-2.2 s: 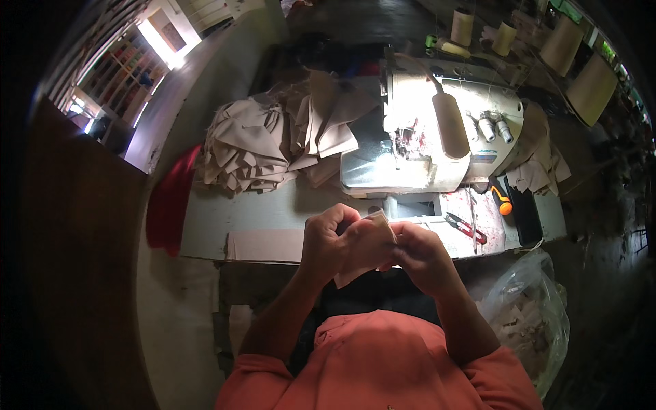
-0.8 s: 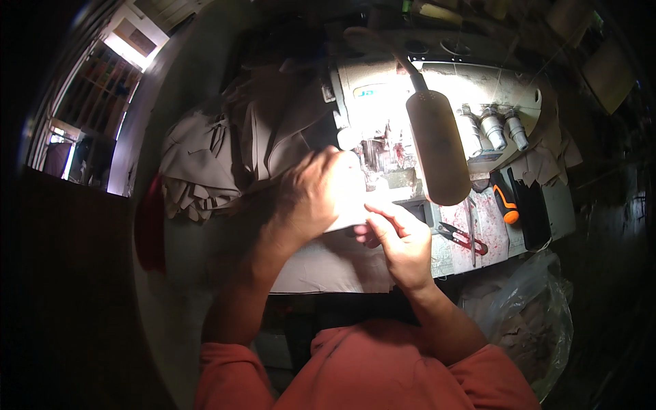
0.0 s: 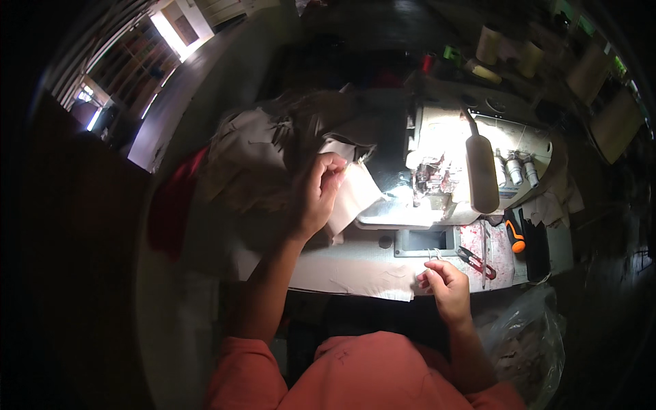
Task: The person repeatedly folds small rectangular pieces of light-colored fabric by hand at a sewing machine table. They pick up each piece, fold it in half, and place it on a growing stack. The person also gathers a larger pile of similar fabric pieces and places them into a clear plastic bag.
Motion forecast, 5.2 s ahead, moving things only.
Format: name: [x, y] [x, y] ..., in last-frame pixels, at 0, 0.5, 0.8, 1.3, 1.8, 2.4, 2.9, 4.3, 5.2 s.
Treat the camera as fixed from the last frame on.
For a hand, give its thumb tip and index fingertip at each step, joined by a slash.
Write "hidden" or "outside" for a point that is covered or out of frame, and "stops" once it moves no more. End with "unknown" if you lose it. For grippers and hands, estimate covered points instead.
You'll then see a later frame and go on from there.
folded beige fabric strip: [354, 193] [331, 161] stops
wrinkled beige fabric strip: [333, 277] [333, 277] [333, 277] [333, 277] [309, 267] [304, 250] [465, 339] hidden hidden
beige fabric strip: hidden hidden hidden hidden hidden [308, 291] [308, 291] [313, 273] [311, 293]
left hand: [340, 176]/[342, 165] [275, 117]/[268, 98] [320, 231]/[317, 225] [359, 289]/[354, 285] [350, 273]/[345, 270] [243, 257]/[243, 246] [331, 287]/[332, 275] [364, 252]/[369, 253] [240, 259]/[235, 249]
right hand: [429, 273]/[424, 267] [426, 280]/[422, 275] [403, 278]/[410, 272] [412, 287]/[416, 281] [414, 280]/[416, 279] [376, 262]/[377, 255] [475, 344]/[476, 322] [426, 286]/[422, 277] [417, 315]/[421, 320]

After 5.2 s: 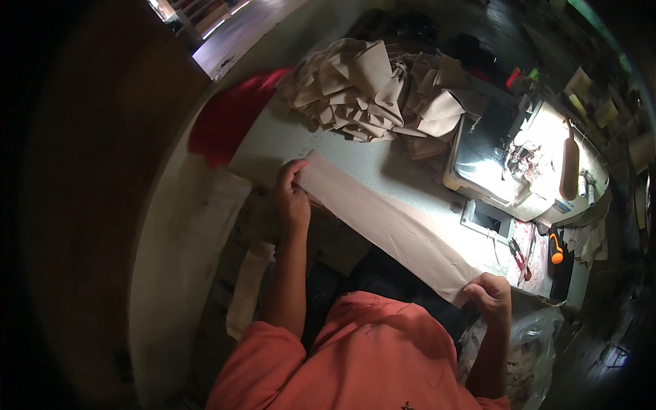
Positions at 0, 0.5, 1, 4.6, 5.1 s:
beige fabric strip: [387, 228] [399, 226] [469, 283] hidden hidden
beige fabric strip: hidden hidden [408, 219] [371, 204] [368, 203]
left hand: [304, 176]/[305, 164] [283, 168]/[280, 155] [465, 302]/[483, 297] [436, 216]/[433, 218] [437, 217]/[434, 217]
right hand: [467, 287]/[468, 293] [475, 284]/[481, 257] [476, 293]/[478, 268] unknown

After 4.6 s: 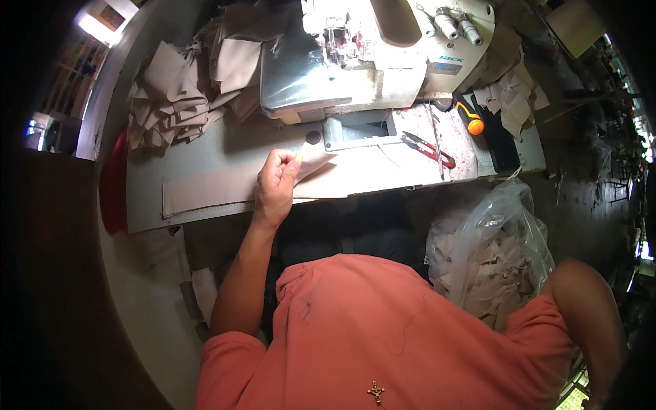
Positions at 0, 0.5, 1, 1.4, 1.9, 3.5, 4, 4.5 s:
left hand: [293, 161]/[293, 165] [294, 162]/[293, 164] [297, 168]/[294, 170] [300, 170]/[302, 167] [383, 221]/[394, 213] [289, 227]/[285, 225] [285, 228]/[281, 225] [289, 227]/[287, 224]

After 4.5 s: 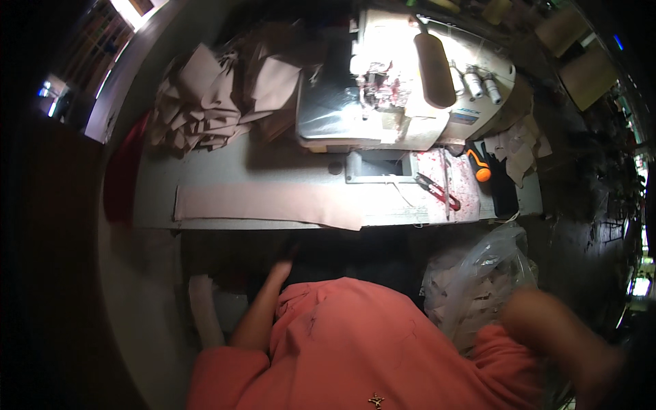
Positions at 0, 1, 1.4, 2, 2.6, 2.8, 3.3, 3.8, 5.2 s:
beige fabric strip: [269, 203] [259, 201] [250, 196] [304, 196] [328, 200] [331, 191] [350, 155] [333, 130] [307, 80]
beige fabric strip: hidden hidden hidden [227, 202] [227, 202] [227, 202] [227, 202] [227, 202] [268, 204]
left hand: [295, 246]/[292, 243] [333, 200]/[336, 202] [303, 219]/[307, 209] [322, 200]/[318, 162] [335, 175]/[334, 176] [335, 162]/[331, 165] [343, 139]/[348, 129] [345, 133]/[351, 123] [354, 196]/[349, 192]

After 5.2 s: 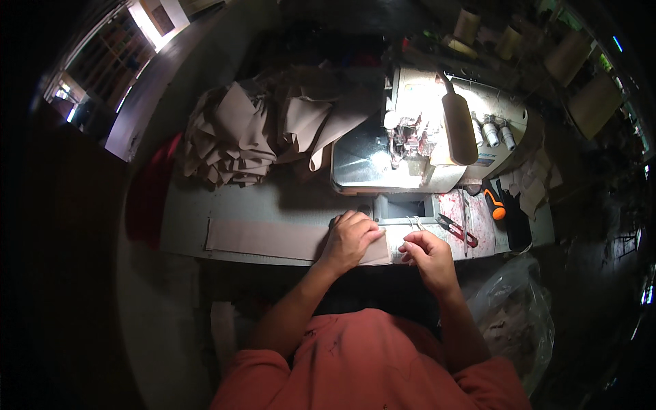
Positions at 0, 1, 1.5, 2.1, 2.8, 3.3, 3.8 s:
beige fabric strip: [297, 241] [344, 232] [367, 254] [372, 199] [362, 171] [352, 124] [330, 130]
beige fabric strip: hidden hidden hidden hidden [287, 222] [329, 242] [313, 238]
left hand: [379, 235]/[374, 231] [340, 241]/[326, 205] [379, 235]/[380, 215] [380, 184]/[379, 175] [369, 179]/[375, 163] [359, 123]/[360, 107] [235, 227]/[220, 220]
right hand: [407, 245]/[403, 242] [376, 227]/[366, 237] [385, 250]/[381, 241] [388, 212]/[386, 203] [390, 199]/[383, 188] [396, 243]/[399, 237] [405, 240]/[408, 235]

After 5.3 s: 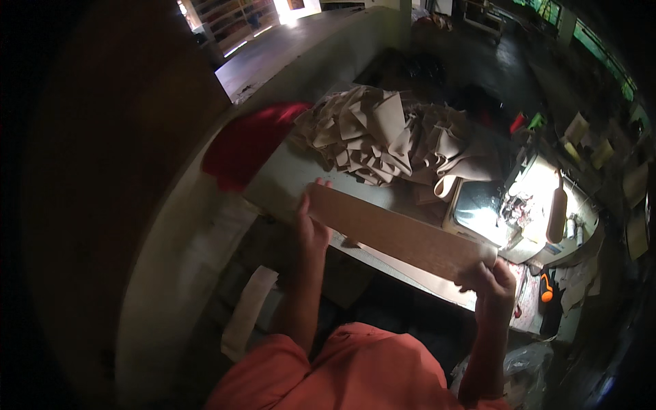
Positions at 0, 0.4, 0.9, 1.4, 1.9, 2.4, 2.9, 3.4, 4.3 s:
beige fabric strip: [400, 236] [453, 266] [455, 284] [477, 242] [478, 232] [465, 195] [457, 174] stops
beige fabric strip: [405, 270] [405, 270] [405, 270] [405, 270] [405, 270] [405, 270] [416, 263] [404, 253] [449, 278]
left hand: [305, 193]/[320, 183] [440, 268]/[447, 237] [466, 269]/[466, 260] [484, 233]/[484, 226] [483, 224]/[488, 217] [467, 205]/[476, 192] [371, 186]/[366, 178] [330, 205]/[322, 201] [459, 269]/[461, 263]
right hand: [480, 265]/[474, 265] [470, 266]/[455, 265] [462, 288]/[457, 281] [476, 261]/[471, 259] [481, 250]/[478, 242] [488, 271]/[486, 263] [465, 285]/[472, 287] [476, 292]/[480, 288] [459, 278]/[456, 270]

